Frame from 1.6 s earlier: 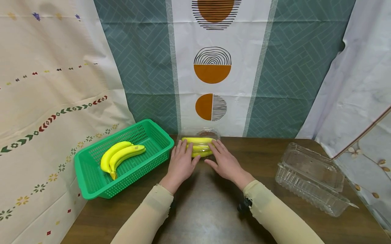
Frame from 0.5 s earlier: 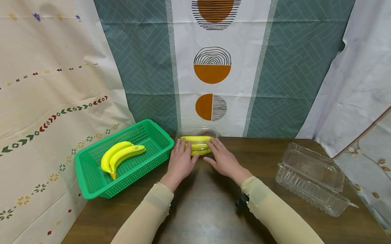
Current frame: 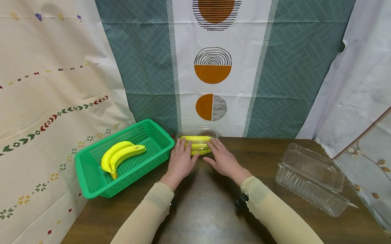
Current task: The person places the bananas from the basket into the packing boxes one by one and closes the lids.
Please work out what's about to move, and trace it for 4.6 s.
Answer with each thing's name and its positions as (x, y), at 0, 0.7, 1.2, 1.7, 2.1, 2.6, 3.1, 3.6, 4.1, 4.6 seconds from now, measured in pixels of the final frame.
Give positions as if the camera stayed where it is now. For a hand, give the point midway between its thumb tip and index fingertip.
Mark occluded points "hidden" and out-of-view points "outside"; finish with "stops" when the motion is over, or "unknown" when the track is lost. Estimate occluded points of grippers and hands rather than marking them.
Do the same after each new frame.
left hand: (193, 148) (192, 148) (196, 149) (198, 151) (201, 152) unknown

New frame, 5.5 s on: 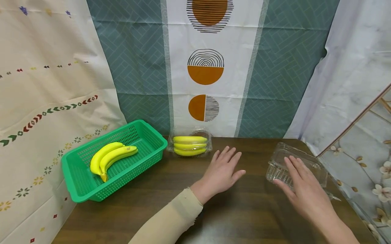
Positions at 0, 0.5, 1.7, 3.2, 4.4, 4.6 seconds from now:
empty clear plastic clamshell box: (298, 174) (298, 174) (298, 174) (297, 179) (295, 181) (294, 181)
right hand: (278, 170) (290, 171) (310, 180) (316, 189) (315, 196) (314, 196)

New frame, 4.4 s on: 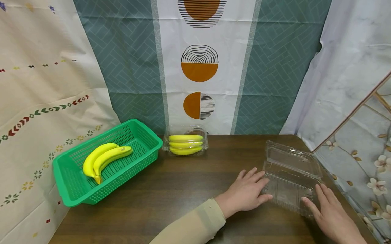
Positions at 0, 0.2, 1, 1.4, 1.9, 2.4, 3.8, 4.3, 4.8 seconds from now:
empty clear plastic clamshell box: (291, 178) (290, 177) (285, 175) (280, 173) (275, 171) (270, 169) (255, 166) (250, 165) (245, 164)
right hand: (311, 191) (310, 192) (302, 189) (297, 187) (291, 184) (285, 181) (268, 176) (262, 175) (257, 173)

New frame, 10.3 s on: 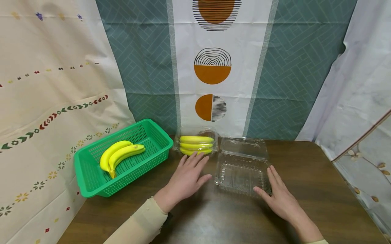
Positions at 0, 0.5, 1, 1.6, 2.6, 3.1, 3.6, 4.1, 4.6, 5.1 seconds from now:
left hand: (208, 167) (198, 161) (190, 159) (182, 155) (168, 149) (159, 148) (152, 145) (144, 144) (138, 144) (131, 144)

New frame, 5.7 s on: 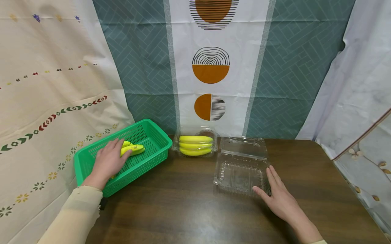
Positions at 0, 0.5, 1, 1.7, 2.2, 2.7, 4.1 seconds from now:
left hand: (125, 145) (122, 145) (120, 142) (119, 139) (119, 136) (116, 139) (118, 149)

